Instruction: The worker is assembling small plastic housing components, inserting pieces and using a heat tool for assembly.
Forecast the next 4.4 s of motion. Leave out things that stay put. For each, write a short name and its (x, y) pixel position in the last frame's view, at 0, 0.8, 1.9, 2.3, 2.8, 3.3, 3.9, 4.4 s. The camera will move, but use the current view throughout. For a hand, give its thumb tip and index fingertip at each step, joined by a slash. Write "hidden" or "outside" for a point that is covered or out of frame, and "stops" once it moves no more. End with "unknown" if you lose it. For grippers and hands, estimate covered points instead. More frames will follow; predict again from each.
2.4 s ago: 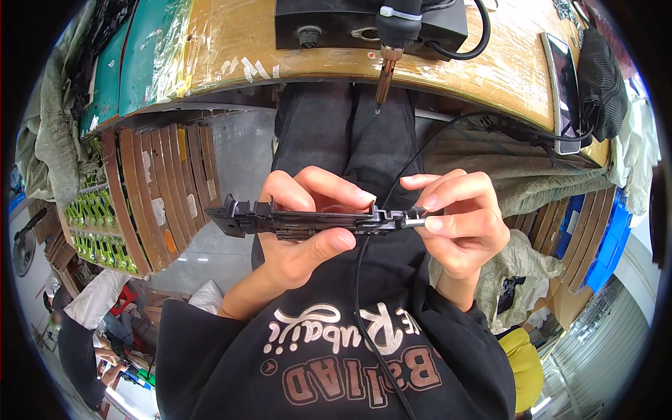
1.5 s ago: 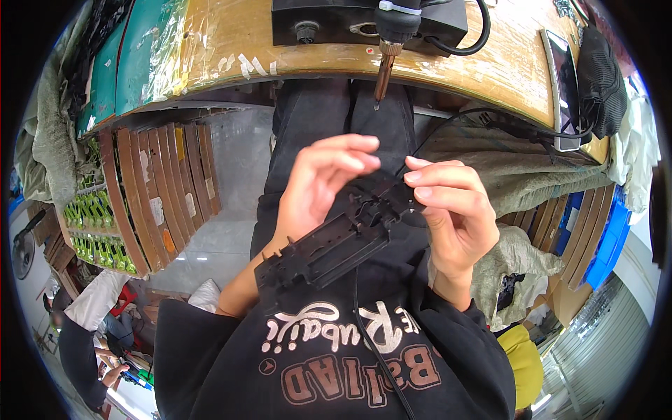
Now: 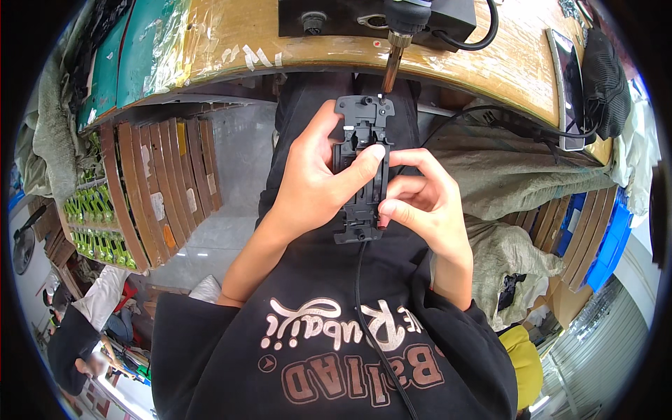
black plastic chassis: (362, 173) (362, 165) (372, 169) (575, 223) hidden hidden hidden hidden
green woven sack: (504, 170) (504, 170) (504, 170) (504, 170) (499, 158) (523, 188) (534, 180) (500, 174)
left hand: (379, 152)/(371, 123) (379, 141)/(371, 112) (386, 167)/(376, 130) (321, 176)/(325, 157) (309, 169)/(313, 160) (322, 159)/(324, 153) (291, 155)/(296, 147) (116, 143)/(121, 115)
right hand: (383, 206)/(387, 162) (381, 197)/(388, 155) (396, 206)/(398, 180) (568, 221)/(566, 221) (525, 168)/(519, 162) (528, 259)/(523, 258) (514, 201)/(524, 194) unknown

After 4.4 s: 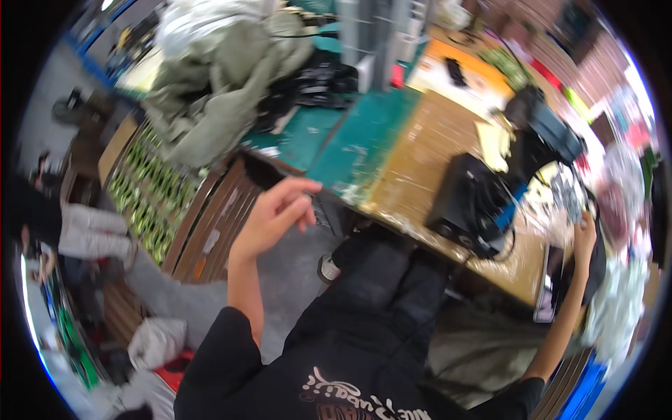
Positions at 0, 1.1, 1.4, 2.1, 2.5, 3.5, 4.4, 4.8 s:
black plastic chassis: hidden hidden hidden hidden (164, 101) (366, 336) (400, 333) (413, 341)
left hand: (305, 201)/(315, 188) (226, 78)/(220, 75) (186, 82)/(185, 84) (168, 83)/(169, 73) (156, 107)/(152, 98) (351, 332)/(358, 313) (408, 328)/(414, 319) (423, 342)/(426, 323)
right hand: (578, 223)/(582, 211) (561, 214)/(568, 203) (535, 246)/(556, 241) (539, 242)/(558, 232) (539, 242)/(561, 230) (551, 198)/(552, 194) (564, 214)/(564, 212) (481, 313)/(492, 306)

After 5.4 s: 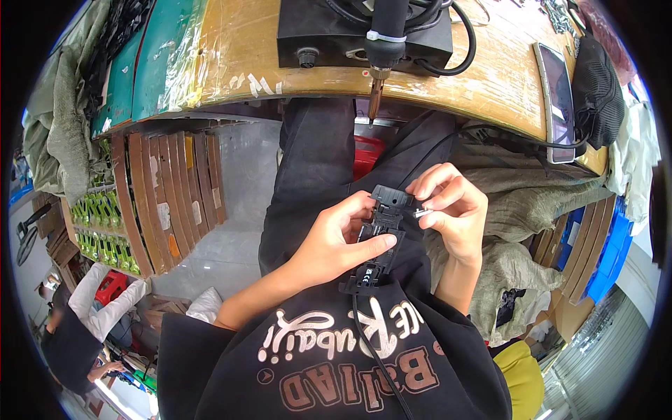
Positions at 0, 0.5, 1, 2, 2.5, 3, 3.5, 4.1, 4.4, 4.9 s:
black plastic chassis: (378, 240) (326, 212) (326, 224) (351, 256) (350, 210) (357, 198) (357, 196) (357, 189) stops
small silver piece: (423, 213) (413, 207) (404, 212) (406, 216) (364, 142) (370, 126) (372, 124) (371, 117) hidden hidden
left hand: (394, 242)/(390, 211) (324, 221)/(294, 207) (324, 235)/(285, 222) (350, 209)/(375, 205) (354, 189)/(352, 159) (361, 175)/(357, 149) (361, 173)/(356, 146) (361, 165)/(358, 141) (361, 163)/(355, 139) (357, 169)/(354, 145)
right hand: (418, 222)/(433, 207) (411, 218)/(424, 205) (405, 222)/(419, 210) (412, 209)/(417, 201) (386, 206)/(390, 156) (381, 216)/(377, 163) unknown

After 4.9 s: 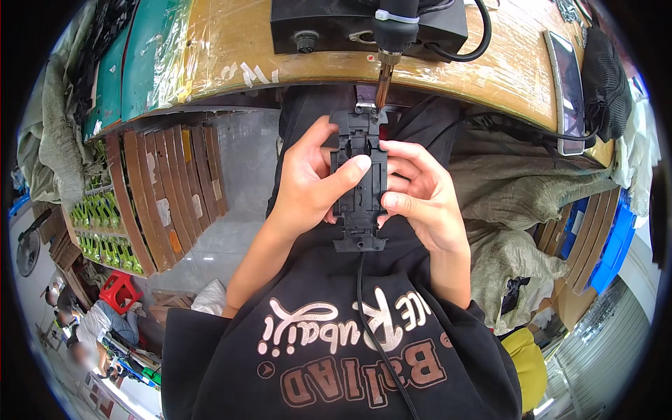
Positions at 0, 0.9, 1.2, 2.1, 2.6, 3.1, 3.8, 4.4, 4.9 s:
black plastic chassis: (358, 183) (578, 253) (581, 189) hidden hidden hidden hidden hidden hidden
black plastic chassis: hidden hidden hidden hidden hidden hidden hidden (32, 154) (66, 160)
left hand: (363, 161)/(358, 134) (272, 147)/(277, 132) (259, 130)/(271, 128) (141, 150)/(156, 139) (47, 148)/(46, 143) (69, 110)/(62, 108) (59, 110)/(58, 102) unknown
right hand: (387, 198)/(380, 145) (573, 244)/(577, 260) (569, 184)/(576, 192) (632, 145)/(637, 138) (560, 14)/(561, 6) (569, 14)/(568, 8) (574, 21)/(575, 20) (592, 55)/(593, 52) (576, 128)/(592, 126)

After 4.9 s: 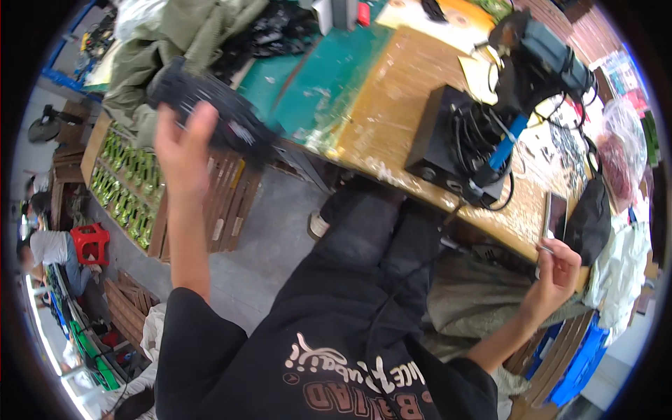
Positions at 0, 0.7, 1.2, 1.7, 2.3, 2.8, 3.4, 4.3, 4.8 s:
black plastic chassis: (215, 112) (412, 266) (405, 255) (402, 277) (398, 287) (386, 301) (405, 268) (410, 267) (411, 263)
small silver piece: (545, 249) (468, 275) (460, 273) (458, 280) (455, 283) (437, 287) (426, 226) (431, 225) (432, 221)
left hand: (201, 105)/(193, 84) (422, 280)/(423, 256) (414, 270)/(403, 244) (413, 298)/(399, 272) (407, 310)/(395, 279) (414, 268)/(421, 286) (416, 254)/(418, 237) (421, 253)/(423, 236) (422, 249)/(423, 234)
right hand: (544, 250)/(554, 248) (464, 282)/(478, 274) (455, 281)/(470, 275) (453, 284)/(469, 279) (452, 284)/(467, 279) (439, 289)/(447, 280) (422, 275)/(425, 252) (421, 273)/(425, 252) (422, 269)/(426, 248)

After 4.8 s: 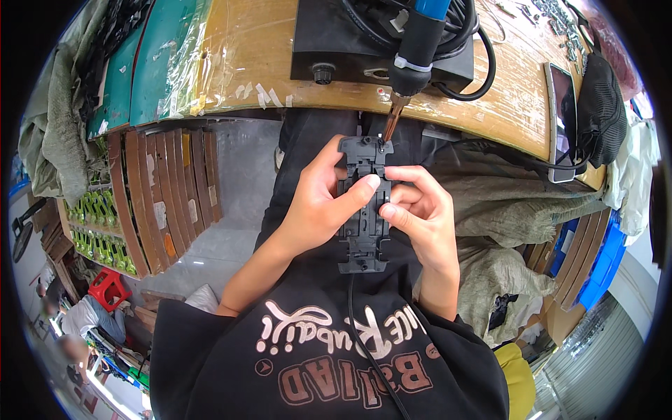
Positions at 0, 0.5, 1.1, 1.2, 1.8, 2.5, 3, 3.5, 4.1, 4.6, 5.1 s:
black plastic chassis: (364, 205) (364, 203) (367, 202) (369, 205) (570, 244) hidden hidden hidden hidden hidden hidden
left hand: (375, 182)/(372, 158) (375, 180)/(373, 156) (377, 179)/(374, 153) (375, 186)/(370, 160) (211, 139)/(223, 133) (144, 158)/(147, 153) (51, 133)/(51, 133) (72, 100)/(56, 106) (63, 98)/(52, 117) (70, 84)/(56, 111) (55, 125)/(63, 134)
right hand: (383, 209)/(383, 174) (384, 207)/(384, 172) (386, 211)/(387, 171) (387, 218)/(386, 180) (567, 238)/(569, 246) (546, 226)/(547, 221) (624, 169)/(632, 165) (611, 150)/(619, 138) (591, 182)/(601, 168) (576, 171)/(585, 158) (584, 181)/(591, 167)

